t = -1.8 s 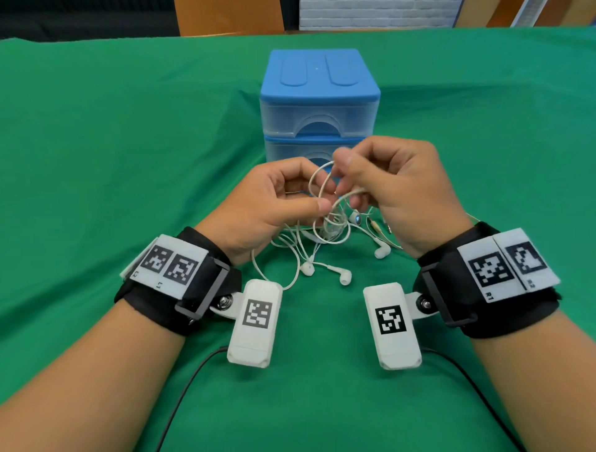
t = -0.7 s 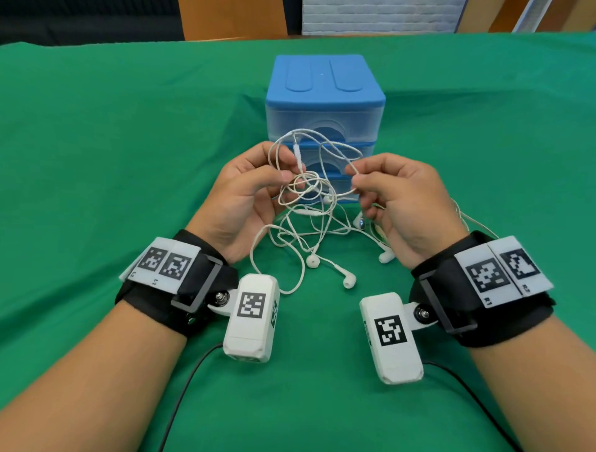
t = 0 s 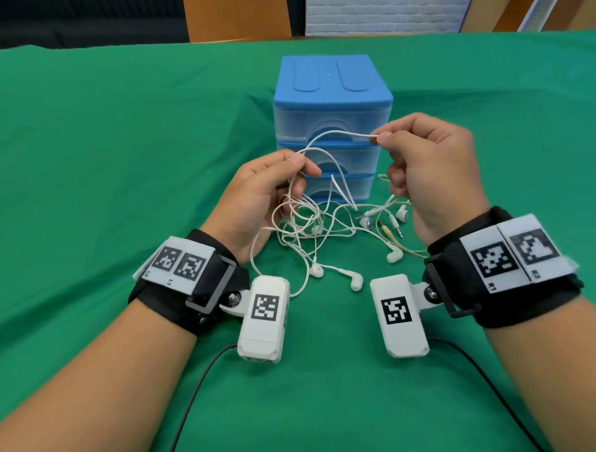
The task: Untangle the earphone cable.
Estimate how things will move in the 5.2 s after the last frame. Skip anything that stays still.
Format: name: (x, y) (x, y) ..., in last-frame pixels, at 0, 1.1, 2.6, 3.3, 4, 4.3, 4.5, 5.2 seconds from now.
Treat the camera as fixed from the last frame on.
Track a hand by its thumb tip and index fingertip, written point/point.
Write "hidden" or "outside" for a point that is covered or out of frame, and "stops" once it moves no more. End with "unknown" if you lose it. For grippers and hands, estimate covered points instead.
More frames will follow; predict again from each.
white earphones with inline remote: (317, 182) (320, 185) (330, 180) (323, 181) (346, 176) (378, 176) (395, 170) (341, 169)
left hand: (299, 160)/(315, 175) (296, 153)/(317, 171) (281, 149)/(304, 151) (269, 144)/(291, 146) (255, 139)/(272, 136) (254, 137)/(270, 152) (255, 137)/(276, 149) (328, 174)/(340, 161)
right hand: (380, 137)/(376, 140) (331, 185)/(323, 187) (382, 169)/(372, 182) (351, 194)/(354, 194) (416, 132)/(419, 142) (468, 85)/(468, 98) (507, 76)/(501, 88) (354, 161)/(353, 161)

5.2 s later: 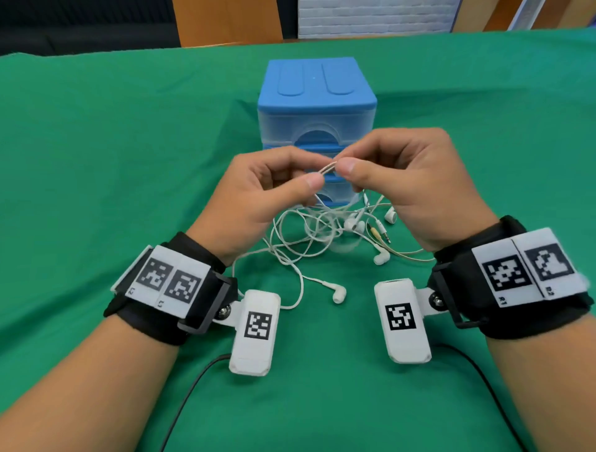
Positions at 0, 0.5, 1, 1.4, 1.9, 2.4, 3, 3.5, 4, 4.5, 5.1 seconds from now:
white earphones with inline remote: (327, 172) (318, 154) (320, 175) (336, 158) (330, 139) (351, 141) (350, 156) (335, 180) (320, 175) (359, 169) (321, 177)
left hand: (314, 178)/(325, 164) (279, 157)/(282, 165) (306, 175)/(306, 180) (302, 182)/(293, 189) (304, 179)/(306, 184) (296, 166)/(298, 187) (302, 182)/(292, 166) (301, 192)/(314, 180) (309, 183)/(317, 180) (314, 197)/(321, 204) (311, 179)/(315, 186)
right hand: (339, 165)/(338, 164) (379, 135)/(378, 133) (333, 176)/(341, 191) (400, 127)/(416, 149) (380, 127)/(384, 139) (428, 94)/(427, 110) (424, 118)/(427, 130) (438, 128)/(435, 118) (326, 181)/(329, 192) (457, 121)/(453, 125) (330, 169)/(325, 171)

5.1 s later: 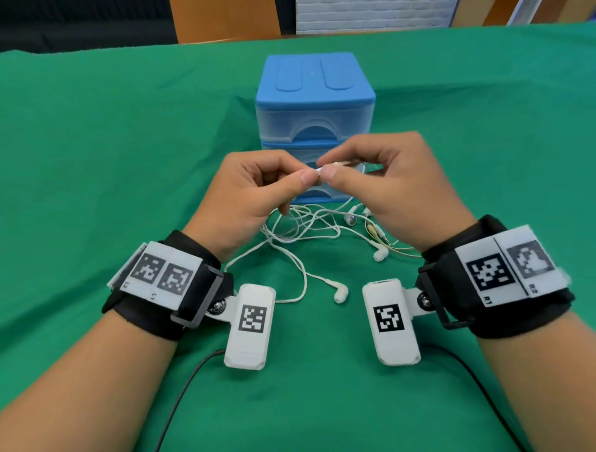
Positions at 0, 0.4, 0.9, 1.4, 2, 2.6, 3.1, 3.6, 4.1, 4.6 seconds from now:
white earphones with inline remote: (319, 172) (352, 143) (340, 136) (342, 147) (321, 165) (369, 173) (319, 169) (374, 162) (331, 187) (377, 166)
left hand: (310, 175)/(314, 182) (302, 174)/(304, 186) (301, 173)/(298, 189) (282, 156)/(279, 174) (304, 176)/(297, 191) (272, 149)/(281, 161) (301, 169)/(308, 171) (291, 150)/(295, 171) (290, 156)/(297, 165) (285, 152)/(289, 169)
right hand: (329, 164)/(324, 166) (448, 90)/(436, 115) (475, 107)/(463, 112) (440, 85)/(432, 43) (335, 150)/(322, 176) (470, 103)/(464, 81) (328, 167)/(325, 169) (470, 97)/(460, 108) (331, 146)/(327, 131) (442, 100)/(437, 106)

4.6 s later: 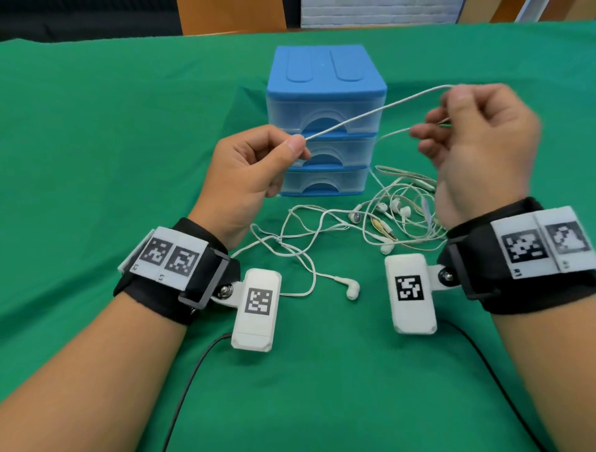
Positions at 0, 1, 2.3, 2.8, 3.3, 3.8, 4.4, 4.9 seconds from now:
white earphones with angled earbuds: (300, 242) (300, 242) (303, 229) (312, 182) (313, 183) (324, 157) (334, 129) (368, 96)
white earphones with inline remote: (386, 158) (382, 189) hidden (407, 202) stops
left hand: (295, 143)/(299, 159) (325, 168)/(326, 177) (321, 184)/(318, 195) (285, 135)/(291, 150) (307, 146)/(310, 160) (303, 149)/(309, 162) (305, 148)/(303, 167) (238, 107)/(270, 105)
right hand: (454, 93)/(449, 99) (352, 147)/(348, 131) (332, 180)/(333, 182) (468, 93)/(462, 101) (337, 159)/(332, 158) (433, 101)/(428, 87) (439, 84)/(428, 103) (516, 97)/(503, 99)

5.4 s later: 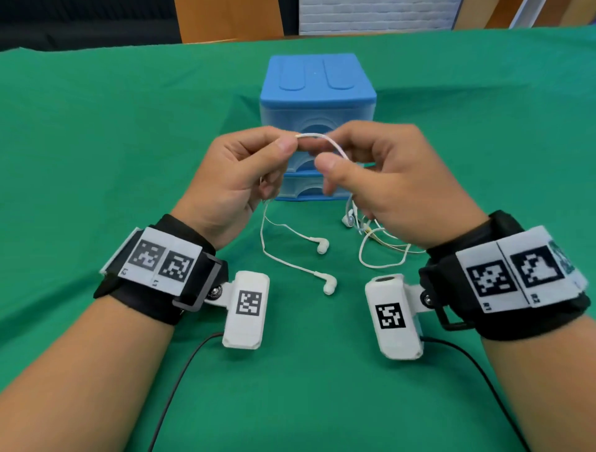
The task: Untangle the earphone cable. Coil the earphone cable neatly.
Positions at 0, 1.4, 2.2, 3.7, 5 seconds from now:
white earphones with angled earbuds: (312, 138) (323, 168) (308, 150) (313, 138) (315, 151)
left hand: (289, 143)/(310, 145) (313, 171)/(323, 185) (305, 152)/(313, 169) (308, 140)/(314, 174) (306, 167)/(341, 141)
right hand: (324, 157)/(319, 160) (359, 143)/(349, 158) (322, 137)/(308, 135) (320, 134)/(315, 148) (347, 113)/(368, 152)

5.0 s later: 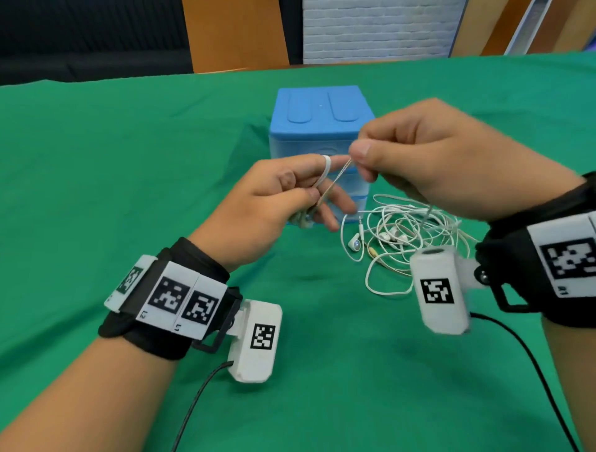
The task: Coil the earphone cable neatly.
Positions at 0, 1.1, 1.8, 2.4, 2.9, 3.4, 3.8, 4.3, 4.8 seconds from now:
white earphones with angled earbuds: (322, 182) (308, 168) (288, 157) (329, 166) (289, 153) (297, 155) (314, 156) (301, 158) (312, 154)
left hand: (314, 196)/(347, 171) (310, 167)/(331, 151) (290, 136)/(306, 115) (321, 167)/(353, 172) (288, 131)/(296, 110) (301, 147)/(312, 121) (318, 172)/(325, 137) (308, 156)/(313, 120) (316, 146)/(338, 165)
right hand: (353, 148)/(374, 183) (325, 162)/(335, 195) (316, 193)/(330, 220) (362, 119)/(370, 150) (317, 196)/(329, 223) (308, 186)/(322, 219) (359, 151)/(370, 156) (344, 199)/(362, 205) (342, 164)/(343, 133)

